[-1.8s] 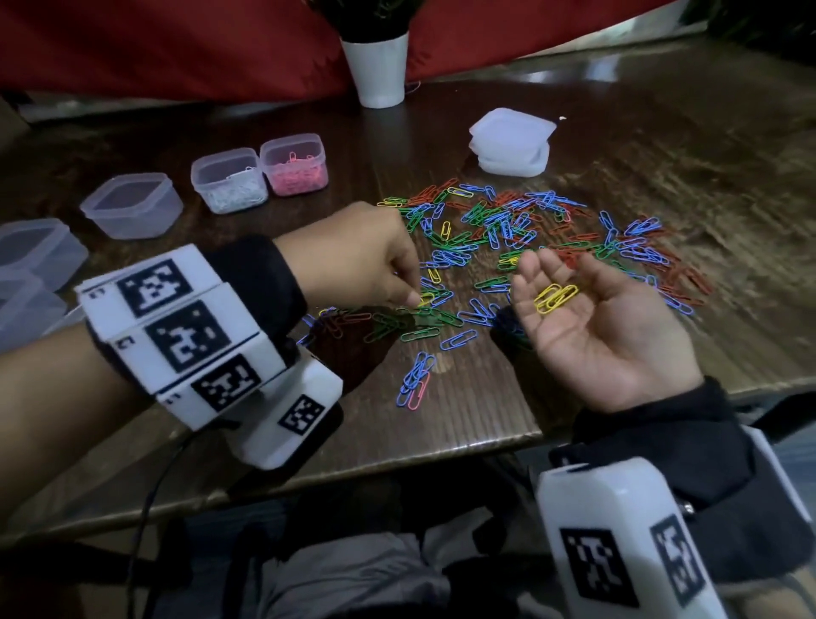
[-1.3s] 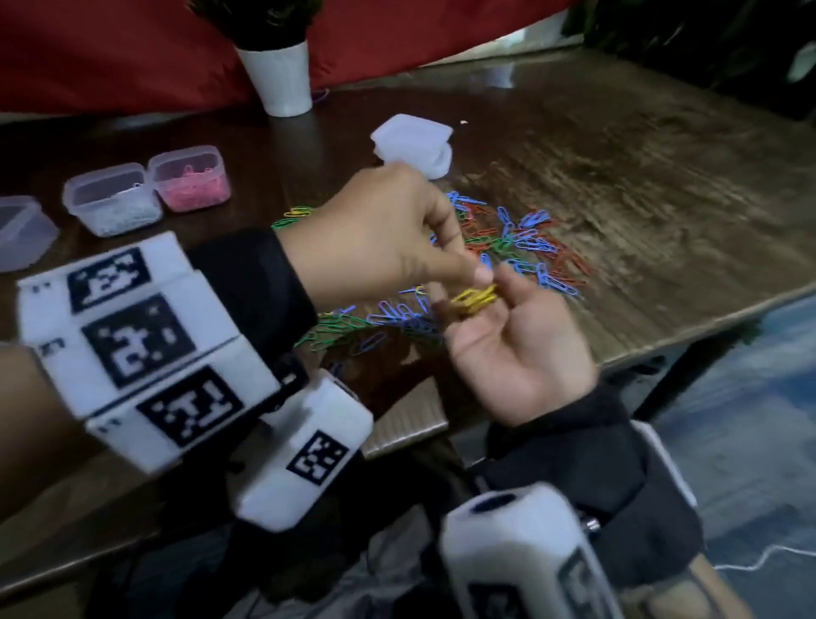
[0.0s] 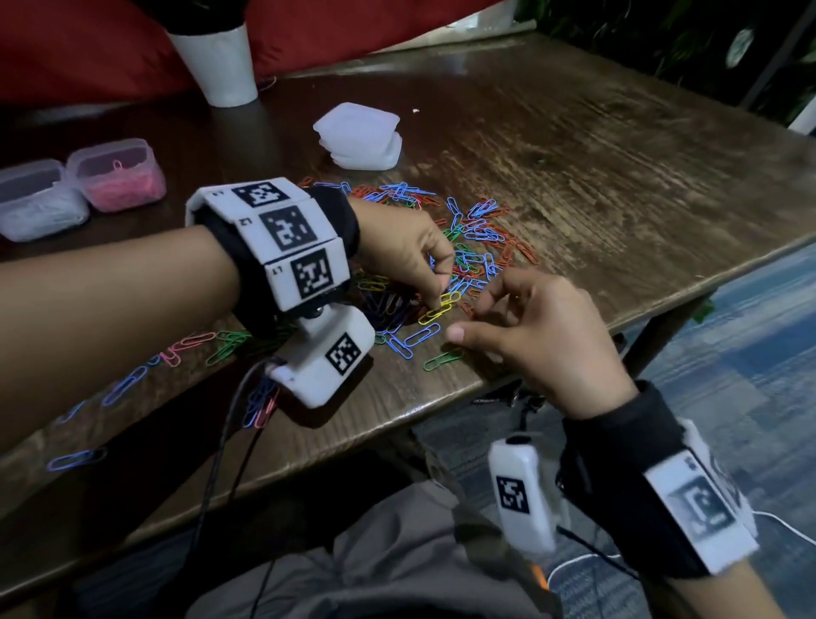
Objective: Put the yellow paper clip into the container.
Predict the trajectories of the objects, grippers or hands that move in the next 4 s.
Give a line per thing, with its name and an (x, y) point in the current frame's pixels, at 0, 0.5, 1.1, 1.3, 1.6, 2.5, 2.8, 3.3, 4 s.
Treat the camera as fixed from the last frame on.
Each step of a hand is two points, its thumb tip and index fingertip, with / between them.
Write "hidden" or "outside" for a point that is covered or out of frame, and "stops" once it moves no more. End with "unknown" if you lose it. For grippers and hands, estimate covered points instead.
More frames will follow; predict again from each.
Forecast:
bunch of yellow paper clips: hidden hidden (272, 222) (311, 260) (332, 282) (330, 301) (323, 300) (310, 323) (286, 314)
left hand: (441, 304)/(438, 293) (416, 278)/(404, 272) (301, 173)/(294, 185) (332, 218)/(362, 202) (335, 230)/(347, 231) (319, 248)/(358, 233) (308, 249)/(353, 231) (317, 263)/(332, 264) (284, 268)/(314, 247)
right hand: (436, 329)/(486, 321) (437, 303)/(427, 290) (440, 299)/(459, 313) (460, 272)/(467, 284) (362, 224)/(367, 234) (415, 229)/(409, 246) (324, 254)/(322, 259) (319, 286)/(282, 277) (407, 223)/(405, 235)

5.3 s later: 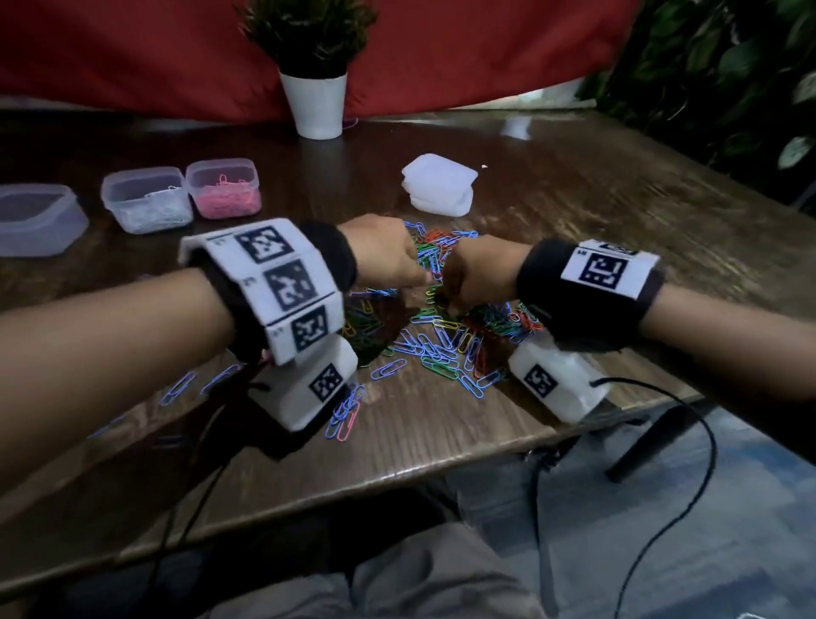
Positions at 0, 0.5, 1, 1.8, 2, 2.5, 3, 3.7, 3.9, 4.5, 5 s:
bunch of yellow paper clips: hidden hidden hidden hidden hidden (452, 228) (440, 244) (411, 252) (403, 254) (375, 261) (389, 280)
left hand: (436, 273)/(405, 288) (441, 292)/(431, 282) (430, 290)/(425, 282) (425, 281)/(411, 277) (435, 268)/(421, 268) (489, 257)/(462, 264) (458, 277)/(458, 271) (440, 290)/(423, 289) (425, 256)/(409, 255) (386, 234)/(403, 232) (400, 245)/(402, 254)
right hand: (447, 308)/(448, 297) (489, 250)/(485, 250) (453, 299)/(455, 290) (506, 247)/(504, 248) (510, 260)/(509, 252) (471, 230)/(474, 250) (528, 243)/(530, 249) (478, 316)/(485, 309) (453, 310)/(445, 300) (460, 266)/(477, 262) (449, 254)/(463, 248)

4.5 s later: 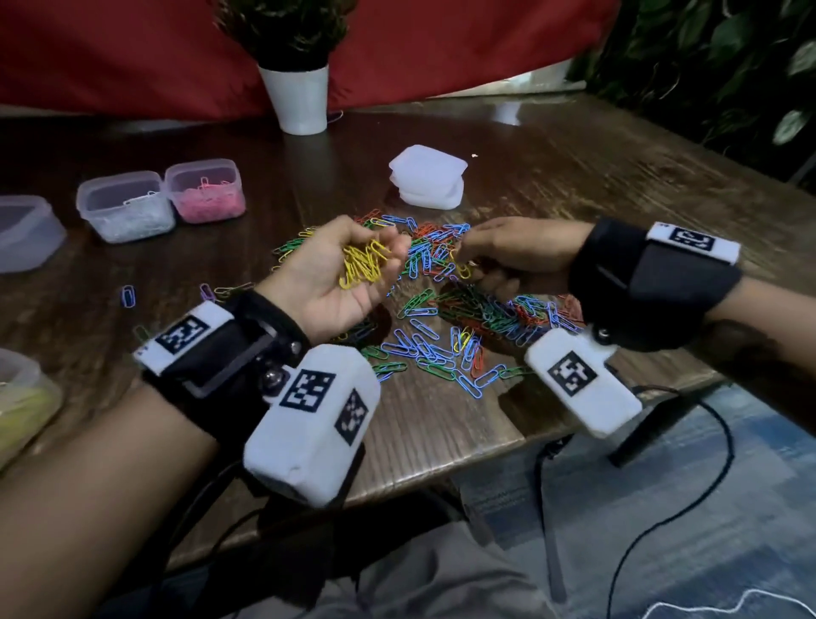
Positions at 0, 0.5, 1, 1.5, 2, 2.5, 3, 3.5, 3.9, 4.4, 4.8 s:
bunch of yellow paper clips: (363, 262) (376, 274) (364, 266) (350, 283) (340, 288) (341, 286) (353, 285) (227, 242) (200, 237) (235, 244) (213, 236)
yellow paper clip: hidden hidden hidden hidden hidden hidden hidden hidden hidden (320, 174) (259, 190)
left hand: (374, 232)/(391, 230) (390, 242)/(392, 252) (376, 231)/(410, 225) (368, 240)/(370, 244) (359, 235)/(342, 261) (359, 244)/(353, 257) (355, 250)/(397, 236) (269, 226)/(244, 238) (238, 219)/(215, 236) (248, 227)/(249, 211) (253, 225)/(253, 213)
right hand: (453, 261)/(469, 257) (440, 250)/(454, 244) (355, 202)/(370, 228) (479, 323)/(456, 316) (456, 312)/(451, 316) (463, 331)/(460, 327) (386, 255)/(388, 251) (380, 230)/(382, 220) (379, 218)/(377, 209) (329, 179)/(328, 176) (274, 197)/(267, 201)

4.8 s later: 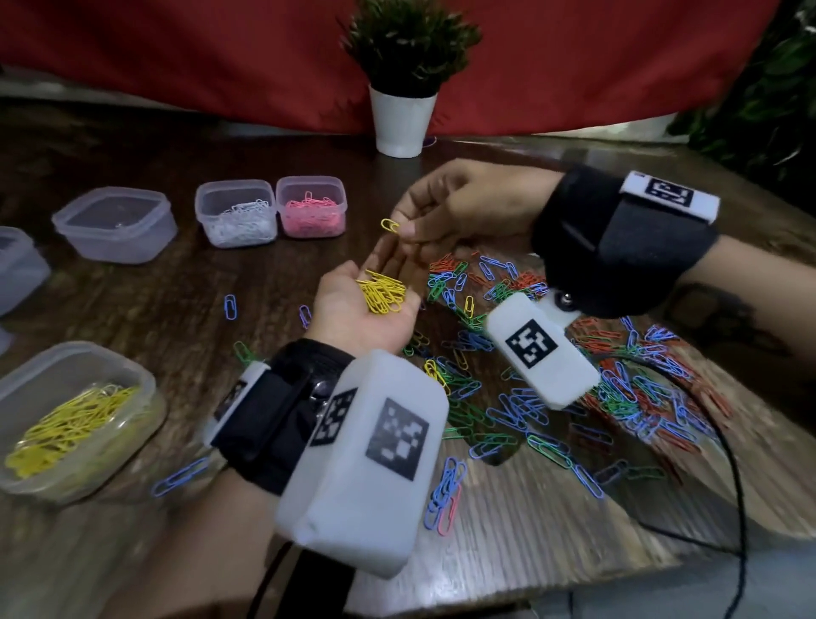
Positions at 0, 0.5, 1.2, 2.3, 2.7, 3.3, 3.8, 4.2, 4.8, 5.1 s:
bunch of yellow paper clips: (381, 292) (334, 269) (336, 269) (73, 423) outside outside hidden hidden hidden hidden
yellow paper clip: (390, 226) (337, 247) (340, 248) hidden hidden hidden hidden hidden hidden hidden
left hand: (374, 260)/(389, 254) (316, 239)/(355, 206) (321, 239)/(358, 203) (177, 286)/(126, 322) (106, 317)/(107, 361) (89, 463)/(75, 346) (317, 351)/(316, 315) (433, 377)/(457, 355) (433, 361)/(421, 361) (407, 301)/(432, 308)
right hand: (400, 234)/(398, 239) (407, 251)/(400, 248) (439, 260)/(436, 263) (397, 254)/(397, 256) (183, 283)/(198, 292) (265, 213)/(264, 222) (447, 345)/(461, 343) (475, 361)/(461, 361) (490, 322)/(500, 316) (473, 338)/(494, 334)

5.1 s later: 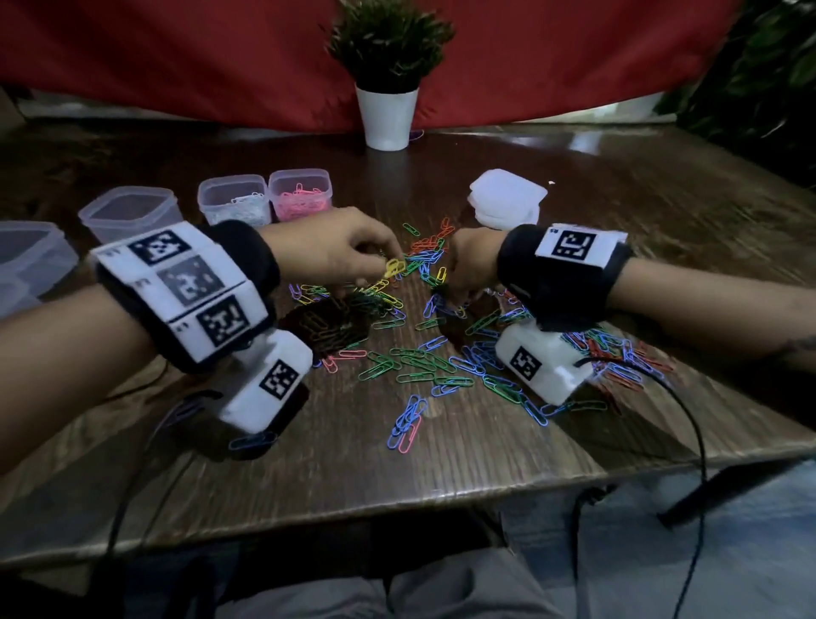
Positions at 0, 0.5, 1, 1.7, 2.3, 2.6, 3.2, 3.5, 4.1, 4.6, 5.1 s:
bunch of yellow paper clips: (393, 268) (337, 234) hidden hidden hidden (308, 223) (300, 235) (289, 256) (332, 251) (312, 254) (250, 266)
left hand: (377, 267)/(399, 272) (370, 205)/(345, 232) (379, 299)/(379, 289) (398, 308)/(396, 299) (335, 163)/(331, 185) (339, 186)/(353, 195) (294, 183)/(317, 199) (275, 215)/(302, 212) (302, 220)/(346, 204) (284, 228)/(327, 212) (246, 231)/(238, 224)
right hand: (443, 302)/(458, 295) (446, 257)/(443, 265) (445, 277)/(445, 275) (460, 252)/(461, 246) (375, 291)/(376, 293) (377, 278)/(374, 279) (368, 296)/(384, 292) (364, 257)/(371, 265) (334, 218)/(336, 225) (298, 217)/(297, 230) (367, 280)/(368, 267)

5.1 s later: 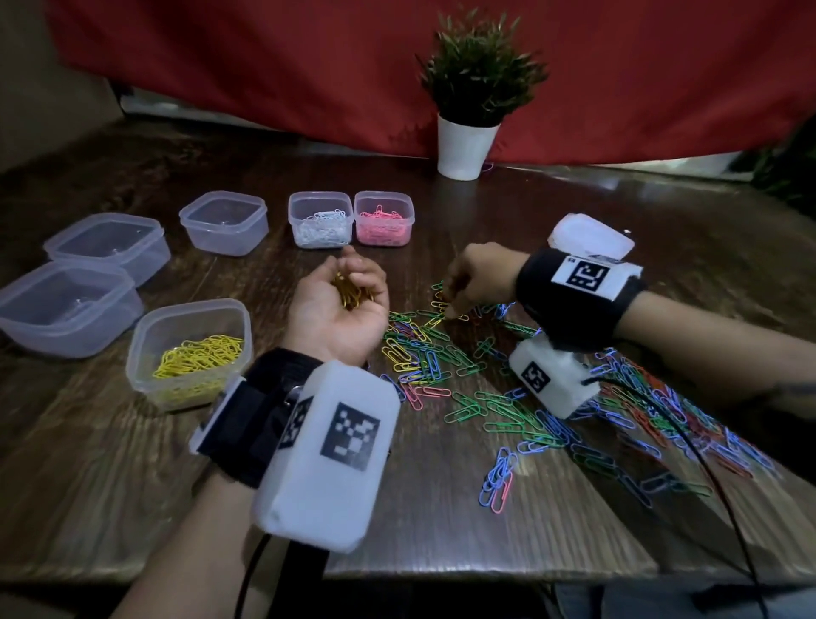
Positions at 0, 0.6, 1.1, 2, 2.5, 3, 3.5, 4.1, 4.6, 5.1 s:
bunch of yellow paper clips: (349, 290) (351, 292) (358, 295) (343, 307) (343, 307) (341, 305) (337, 298) (346, 293) hidden hidden
yellow paper clip: hidden hidden hidden hidden (434, 289) (434, 289) (434, 289) (345, 277) hidden hidden
left hand: (346, 253)/(351, 249) (345, 255)/(353, 248) (338, 260)/(370, 240) (338, 248)/(331, 279) (337, 246)/(331, 277) (337, 246)/(331, 273) (334, 249)/(329, 275) (333, 254)/(351, 240) (326, 248)/(312, 271) (420, 312)/(421, 319)
right hand: (447, 313)/(447, 299) (448, 319)/(453, 307) (442, 271)/(443, 277) (461, 294)/(450, 297) (450, 288)/(441, 280) (471, 296)/(469, 286) (439, 281)/(425, 270) (357, 258)/(364, 255) (422, 334)/(432, 324) (409, 328)/(417, 319)

